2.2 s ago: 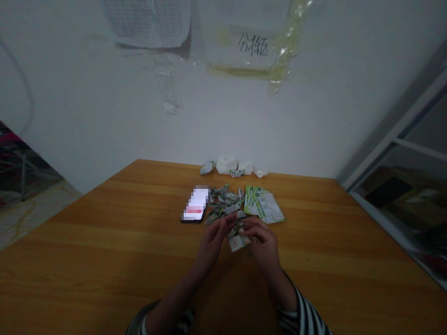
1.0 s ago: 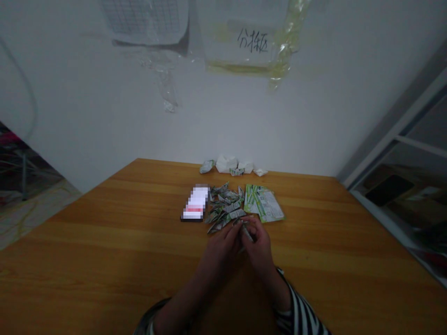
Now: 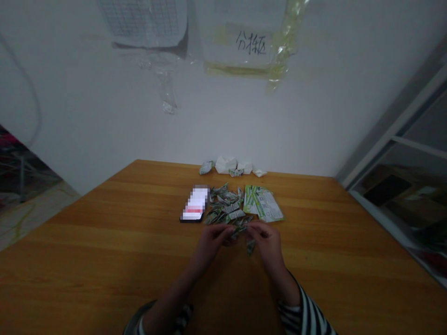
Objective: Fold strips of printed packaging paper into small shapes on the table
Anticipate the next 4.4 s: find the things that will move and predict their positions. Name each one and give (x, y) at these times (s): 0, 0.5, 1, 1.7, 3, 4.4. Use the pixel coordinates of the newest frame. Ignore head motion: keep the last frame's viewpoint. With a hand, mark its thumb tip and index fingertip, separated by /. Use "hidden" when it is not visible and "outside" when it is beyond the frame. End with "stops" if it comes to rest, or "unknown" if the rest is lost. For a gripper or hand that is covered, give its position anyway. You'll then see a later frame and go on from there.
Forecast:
left hand: (235, 227)/(237, 233) (234, 230)/(240, 229) (237, 242)/(241, 231) (236, 230)/(237, 228) (237, 233)/(237, 226) (233, 225)/(237, 226)
right hand: (247, 226)/(245, 228) (248, 229)/(244, 226) (247, 239)/(247, 232) (246, 228)/(246, 235) stops

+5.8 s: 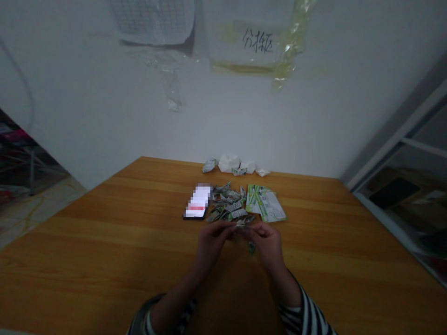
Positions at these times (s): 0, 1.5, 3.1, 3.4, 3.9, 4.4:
left hand: (236, 228)/(236, 228) (239, 227)/(240, 236) (239, 239)/(240, 219) (238, 235)/(243, 219) (237, 231)/(240, 233) (237, 231)/(241, 232)
right hand: (245, 228)/(247, 232) (243, 229)/(244, 223) (241, 238)/(233, 222) (247, 234)/(238, 230) (240, 232)/(237, 226) (239, 231)/(237, 224)

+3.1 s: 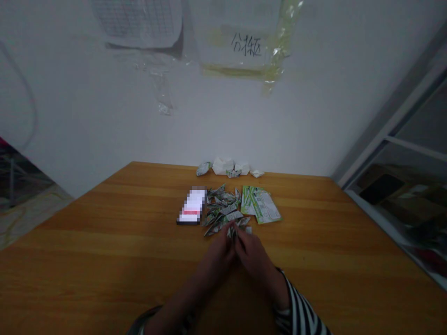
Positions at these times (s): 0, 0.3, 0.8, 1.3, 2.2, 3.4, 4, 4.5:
left hand: (235, 242)/(235, 222) (233, 238)/(238, 222) (232, 234)/(235, 236) (232, 235)/(237, 235) (235, 236)/(237, 226) (226, 230)/(234, 227) (233, 239)/(236, 234) (229, 238)/(230, 233)
right hand: (236, 241)/(228, 225) (242, 237)/(233, 234) (235, 235)/(232, 229) (234, 234)/(232, 227) (237, 233)/(237, 233) (249, 225)/(249, 227) (249, 231)/(247, 233) (247, 237)/(247, 233)

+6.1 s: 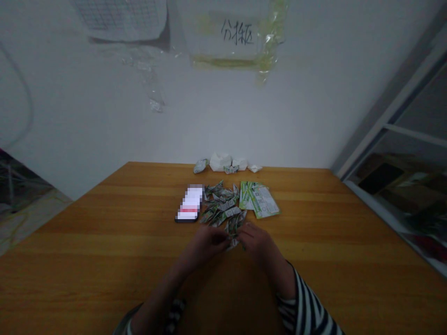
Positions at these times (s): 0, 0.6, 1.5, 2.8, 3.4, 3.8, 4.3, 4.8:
small folded printed paper piece: (233, 238) (238, 234) (234, 226) hidden hidden hidden hidden hidden
green and white printed packaging sheet: (259, 199) (259, 199) (259, 199) (221, 229) (228, 223) (227, 226) stops
left hand: (229, 244)/(229, 250) (236, 239)/(240, 238) (234, 231)/(234, 234) (220, 220)/(226, 221) (218, 221)/(231, 218) (220, 226)/(229, 221) (221, 222)/(230, 220) (220, 222)/(230, 223)
right hand: (238, 236)/(236, 243) (241, 232)/(242, 234) (237, 229)/(235, 221) (224, 254)/(212, 251) (242, 224)/(245, 235) (239, 228)/(250, 240) (240, 228)/(247, 240) (240, 229)/(246, 240)

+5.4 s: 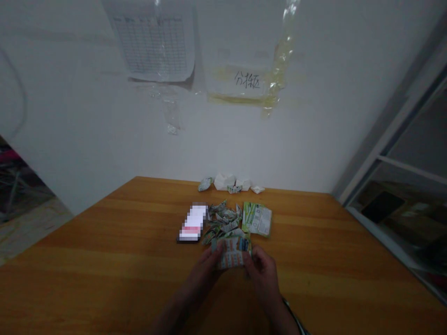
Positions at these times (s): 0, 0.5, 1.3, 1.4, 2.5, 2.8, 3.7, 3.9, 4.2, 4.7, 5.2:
green and white printed packaging sheet: (231, 252) (234, 252) (236, 251) (236, 250) (233, 249) (226, 246) (239, 257) (231, 250) (236, 252) (239, 247) (241, 255)
left hand: (224, 242)/(234, 244) (225, 245)/(234, 245) (227, 243)/(235, 244) (226, 242)/(234, 244) (224, 245)/(226, 246) (222, 240)/(223, 241) (233, 251)/(235, 251) (228, 244)/(229, 246) (234, 253)/(236, 247) (236, 255)/(241, 247) (237, 258)/(243, 249)
right hand: (245, 253)/(251, 268) (244, 252)/(244, 250) (233, 255)/(235, 249) (234, 255)/(233, 250) (231, 267)/(234, 247) (236, 263)/(243, 232) (254, 245)/(247, 237) (250, 252)/(242, 243) (250, 256)/(245, 257) (249, 245)/(248, 254) (251, 246)/(250, 253)

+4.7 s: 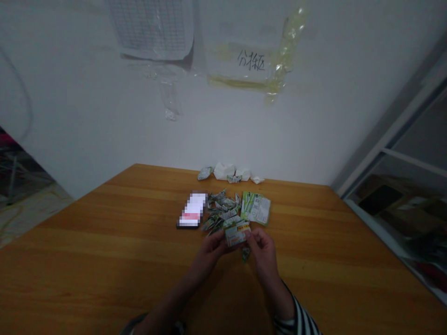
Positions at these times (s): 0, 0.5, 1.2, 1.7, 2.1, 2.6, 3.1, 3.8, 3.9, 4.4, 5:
green and white printed packaging sheet: (237, 234) (239, 241) (237, 237) (237, 234) (237, 234) (237, 237) (237, 236) (236, 235) (236, 234) (239, 241) (231, 245)
left hand: (234, 241)/(239, 233) (235, 244)/(241, 235) (233, 243)/(241, 236) (225, 231)/(237, 232) (233, 236)/(238, 238) (233, 236)/(235, 243) (233, 237)/(234, 247) (231, 235)/(234, 243) (232, 234)/(235, 242) (235, 240)/(237, 249) (230, 236)/(229, 244)
right hand: (247, 232)/(246, 240) (249, 233)/(248, 240) (247, 236)/(250, 244) (245, 234)/(249, 244) (244, 235)/(248, 242) (245, 235)/(249, 235) (244, 234)/(237, 240) (244, 235)/(238, 246) (243, 234)/(237, 243) (245, 234)/(243, 250) (238, 237)/(237, 254)

